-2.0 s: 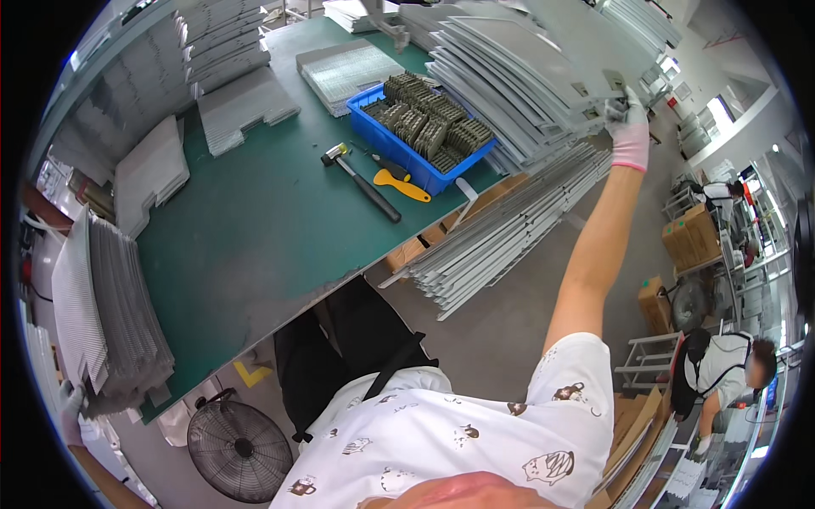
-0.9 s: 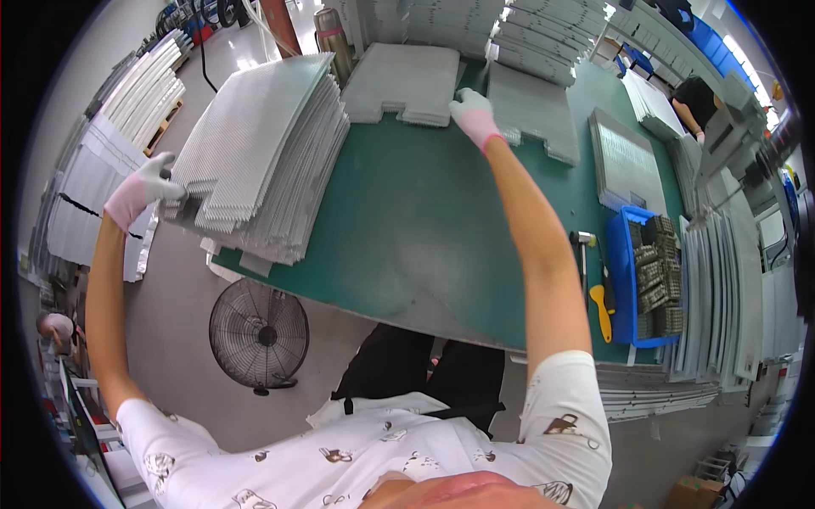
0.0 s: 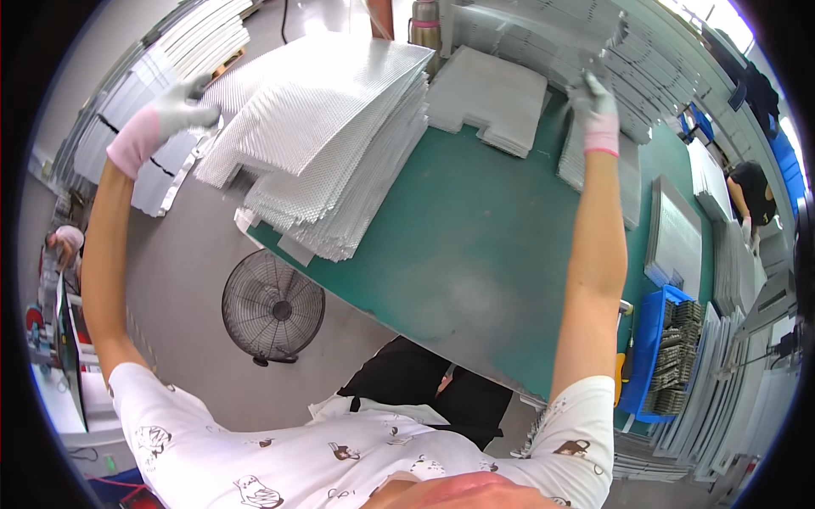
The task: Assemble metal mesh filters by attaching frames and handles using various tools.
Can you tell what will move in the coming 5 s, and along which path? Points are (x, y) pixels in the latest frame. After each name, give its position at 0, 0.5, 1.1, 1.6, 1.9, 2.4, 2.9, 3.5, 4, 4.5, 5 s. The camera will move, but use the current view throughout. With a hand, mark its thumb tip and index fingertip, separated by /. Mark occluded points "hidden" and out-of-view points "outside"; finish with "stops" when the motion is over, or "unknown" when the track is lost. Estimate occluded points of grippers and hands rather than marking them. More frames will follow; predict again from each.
notched metal mesh sheet: (312, 102) (523, 274) (522, 286) (513, 285) (515, 283) hidden hidden hidden hidden hidden hidden
notched metal mesh sheet: (560, 45) (655, 206) (512, 286) (514, 284) (515, 282) (519, 272) stops
notched metal mesh sheet: (600, 154) (600, 154) (600, 154) (600, 154) (600, 154) (600, 154) (600, 154) (597, 155) (592, 150) (614, 144) (610, 141)
left hand: (212, 109)/(209, 75) (442, 297)/(424, 226) (473, 268)/(467, 247) (483, 264)/(473, 224) (481, 261)/(476, 222) (479, 265)/(472, 224) (472, 269)/(491, 261) (473, 270)/(493, 262) unknown
right hand: (581, 75)/(594, 58) (686, 220)/(688, 205) (565, 346)/(577, 319) (553, 337)/(565, 325) (551, 337)/(565, 325) (548, 337)/(571, 324) (615, 214)/(624, 218) (620, 198)/(632, 190) (618, 193)/(632, 185) (660, 170)/(659, 159) (654, 174)/(655, 164)

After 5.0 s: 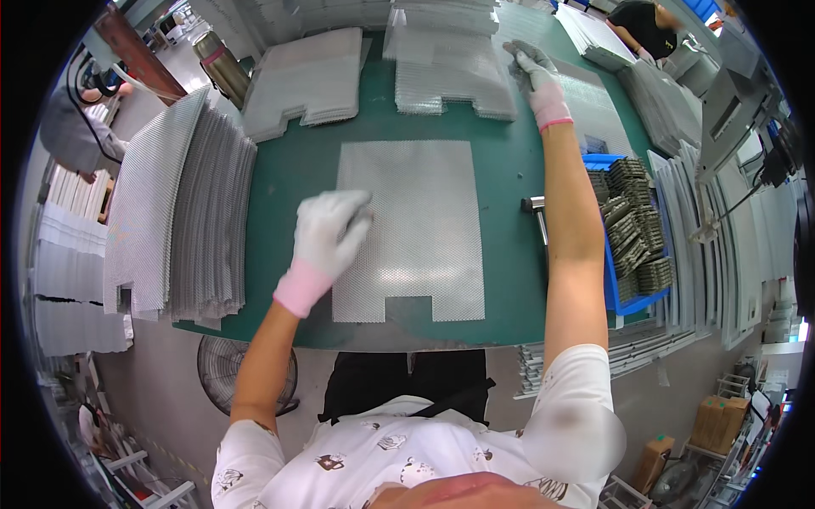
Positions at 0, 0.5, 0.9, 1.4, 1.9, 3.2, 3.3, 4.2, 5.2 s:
notched metal mesh sheet: (452, 48) (451, 51) (458, 58) (460, 60) (545, 53) (409, 246) (405, 247) (405, 222) (405, 222)
notched metal mesh sheet: (304, 76) (304, 76) (304, 76) (304, 76) (304, 76) (304, 76) (304, 76) (304, 76) (324, 64)
left hand: (359, 217)/(365, 197) (387, 74)/(364, 52) (398, 95)/(389, 65) (411, 102)/(403, 74) (401, 82)/(400, 66) (352, 261)/(339, 249) (352, 263)/(338, 252) (375, 260)/(377, 261) (393, 251)/(396, 245)
right hand: (515, 55)/(512, 44) (513, 58)/(512, 49) (514, 62)/(512, 51) (512, 67)/(512, 52) (586, 93)/(584, 70) (474, 277)/(491, 254) (470, 277)/(485, 253) (358, 124)/(373, 115) (342, 84)/(361, 73)

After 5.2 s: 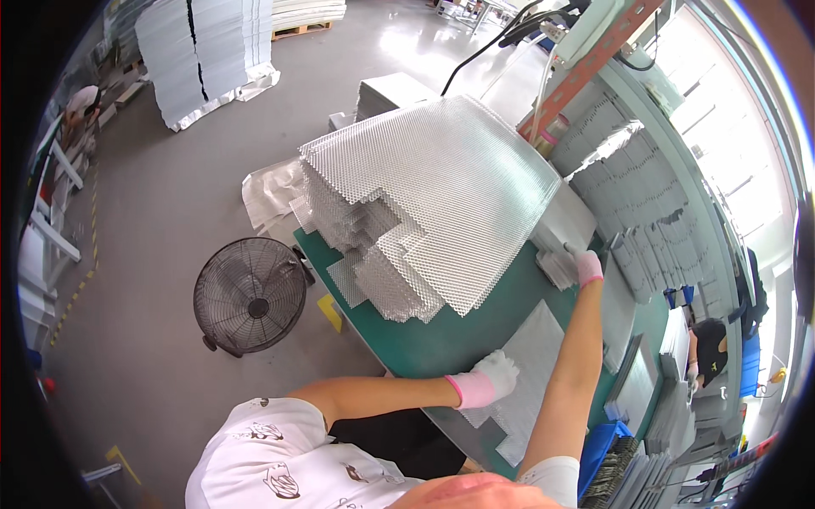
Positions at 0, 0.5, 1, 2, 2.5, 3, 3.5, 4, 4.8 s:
notched metal mesh sheet: (563, 219) (569, 223) (562, 214) (577, 365) (520, 400) (523, 387) (522, 383) (529, 386) (529, 386)
left hand: (495, 382)/(497, 378) (497, 381)/(496, 379) (494, 384)/(492, 384) (542, 320)/(539, 288) (497, 375)/(498, 340) (485, 370)/(490, 338) (486, 370)/(496, 331) (485, 374)/(504, 379) (490, 373)/(505, 377)
right hand: (560, 247)/(569, 249) (579, 244)/(593, 252) (570, 245)/(580, 252) (604, 419)/(619, 401) (531, 445)/(546, 436) (518, 441)/(537, 433) (510, 442)/(527, 429) (615, 385)/(626, 393) (614, 380)/(625, 390)

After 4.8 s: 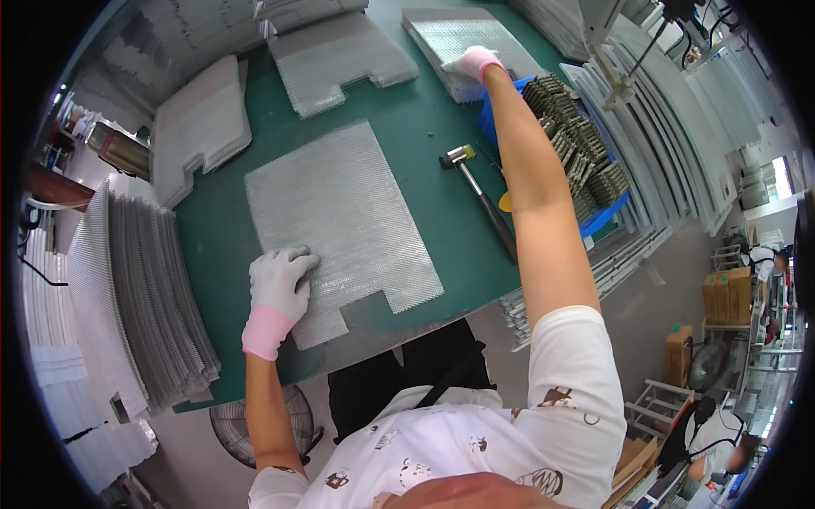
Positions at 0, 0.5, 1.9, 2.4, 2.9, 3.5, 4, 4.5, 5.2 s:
notched metal mesh sheet: (471, 45) (462, 45) (469, 37) (433, 25) (350, 220) (334, 253) (332, 241) (341, 248) (345, 225)
left hand: (300, 281)/(313, 261) (297, 285)/(309, 266) (357, 239)/(364, 226) (319, 207)/(318, 185) (237, 241)/(240, 218) (288, 280)/(259, 261) (293, 285)/(264, 267) (295, 283)/(261, 260) (318, 294)/(323, 261)
right hand: (437, 72)/(466, 59) (434, 76)/(463, 61) (466, 33)/(479, 39) (435, 41)/(440, 14) (469, 161)/(437, 154) (414, 227)/(415, 195) (415, 232)/(414, 203) (374, 331)/(357, 274) (582, 162)/(572, 142)

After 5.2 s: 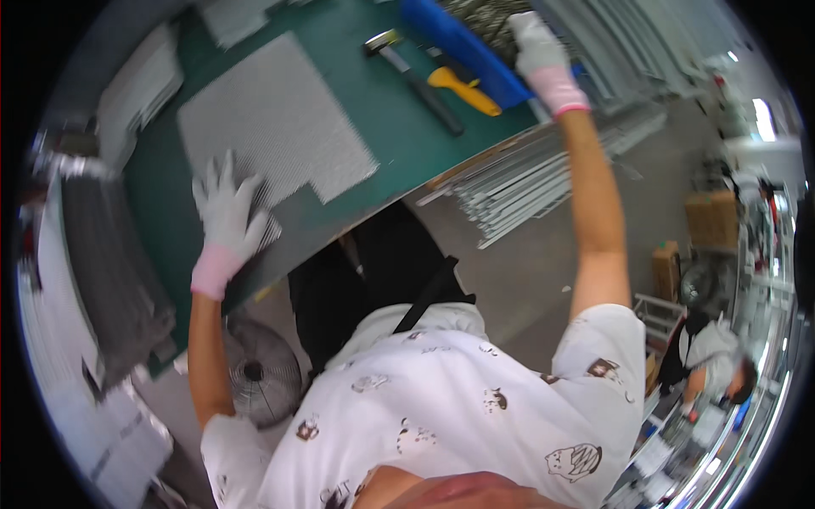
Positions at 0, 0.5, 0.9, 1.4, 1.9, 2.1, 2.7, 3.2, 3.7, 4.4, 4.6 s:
notched metal mesh sheet: (271, 130) (292, 185) (304, 199) (304, 200) (301, 202) (291, 191) (289, 182) (290, 184) (288, 184) (323, 211) (322, 215)
olive plastic handle: hidden (551, 70) (392, 246) (362, 253) (355, 252) (372, 245) (358, 252) (358, 251) (351, 237) (363, 256) (362, 257)
left hand: (255, 209)/(256, 173) (301, 244)/(282, 204) (354, 292)/(353, 290) (321, 268)/(330, 261) (371, 306)/(367, 298) (358, 221)/(361, 205) (364, 215)/(360, 203) (363, 214)/(361, 205) (338, 208)/(352, 197) (327, 241)/(325, 208) (327, 243)/(325, 209)
right hand: (526, 39)/(511, 20) (544, 85)/(543, 63) (402, 249)/(397, 242) (369, 256)/(365, 252) (360, 256)/(357, 252) (362, 255)/(357, 249) (359, 255)/(357, 252) (360, 253)/(358, 251) (348, 239)/(344, 239) (369, 249)/(365, 255) (371, 248)/(366, 255)

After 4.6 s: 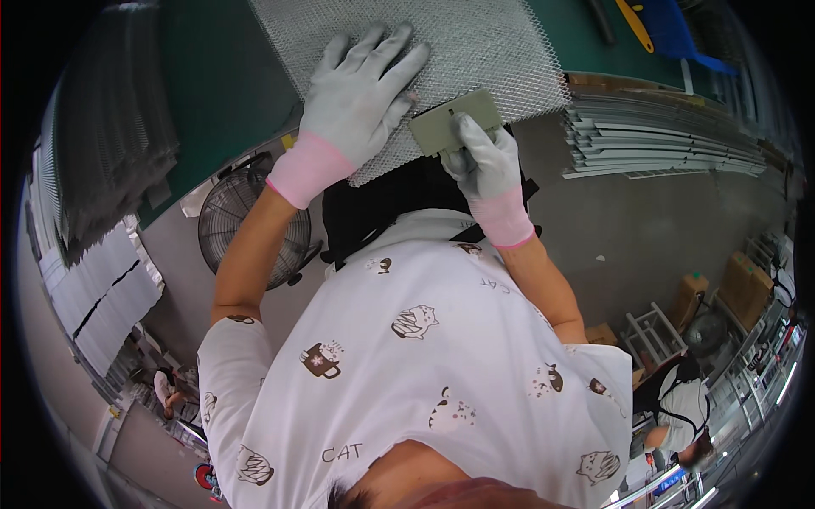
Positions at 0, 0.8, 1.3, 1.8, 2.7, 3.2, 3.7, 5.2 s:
notched metal mesh sheet: (414, 57) (417, 53) (406, 22) outside outside stops
olive plastic handle: (453, 122) (456, 119) (431, 101) (451, 64) outside stops
long metal frame strip: hidden hidden hidden (674, 139) (649, 185) (365, 288) (425, 252) (442, 249)
left hand: (408, 92)/(422, 50) (434, 95)/(421, 45) (407, 64)/(414, 30) (359, 58)/(355, 20) (502, 242)/(517, 160) (92, 355)/(96, 355) outside (273, 29)/(289, 29)
right hand: (463, 117)/(452, 124) (464, 113)/(451, 119) (448, 122)/(424, 102) (576, 120)/(580, 95) (497, 228)/(494, 218) (731, 170)/(734, 154) unknown

